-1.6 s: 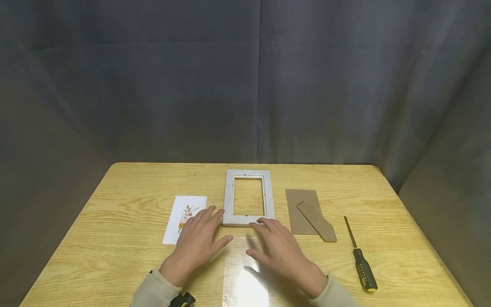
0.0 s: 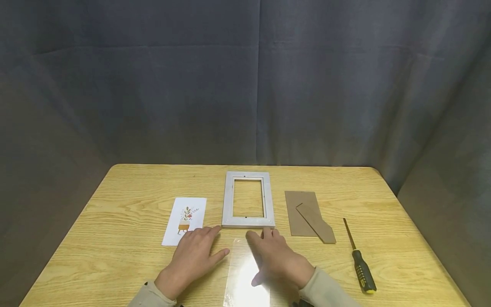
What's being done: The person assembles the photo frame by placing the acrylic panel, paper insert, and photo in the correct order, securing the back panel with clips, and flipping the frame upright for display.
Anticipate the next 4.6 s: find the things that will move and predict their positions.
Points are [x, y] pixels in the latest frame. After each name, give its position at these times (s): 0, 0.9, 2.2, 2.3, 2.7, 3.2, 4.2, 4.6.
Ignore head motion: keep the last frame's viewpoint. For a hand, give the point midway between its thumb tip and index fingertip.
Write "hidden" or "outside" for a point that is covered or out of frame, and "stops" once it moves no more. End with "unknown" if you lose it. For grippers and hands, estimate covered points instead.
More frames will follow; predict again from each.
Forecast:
clear acrylic panel: [249, 271] [253, 259] [268, 232] [268, 231] [270, 227] [270, 223] [268, 199] [269, 194]
left hand: [226, 233] [227, 233] [232, 219] [232, 217] [233, 211] [234, 210] [233, 216] [233, 217]
right hand: [253, 260] [256, 231] [277, 210] [277, 210] [279, 206] [279, 202] [276, 182] [277, 178]

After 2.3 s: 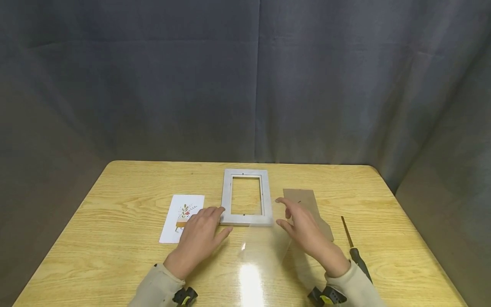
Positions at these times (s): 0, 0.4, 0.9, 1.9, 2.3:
clear acrylic panel: [266, 229] [268, 224] [268, 220] [267, 197] [267, 192]
right hand: [276, 207] [277, 204] [278, 200] [275, 180] [276, 176]

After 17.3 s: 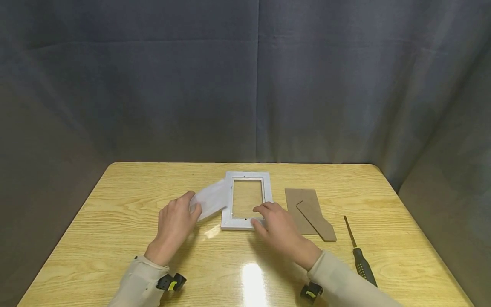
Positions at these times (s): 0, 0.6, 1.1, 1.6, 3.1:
white photo card with flower print: [209, 200] [213, 197] [218, 194] [222, 189] [231, 183]
left hand: [201, 196] [205, 192] [210, 189] [213, 186] [227, 184]
right hand: [253, 212] [262, 210] [264, 217] stops

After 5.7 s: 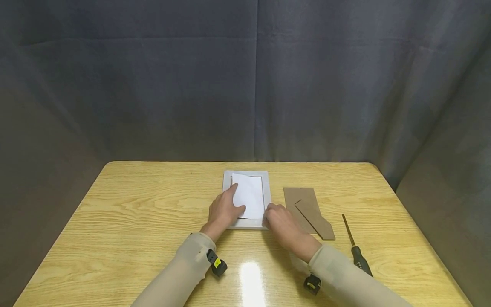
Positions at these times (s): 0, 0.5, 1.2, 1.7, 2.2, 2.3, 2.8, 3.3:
right hand: [270, 221] [271, 221] [270, 221] [271, 221] [268, 219] [265, 219] [264, 213] [272, 208]

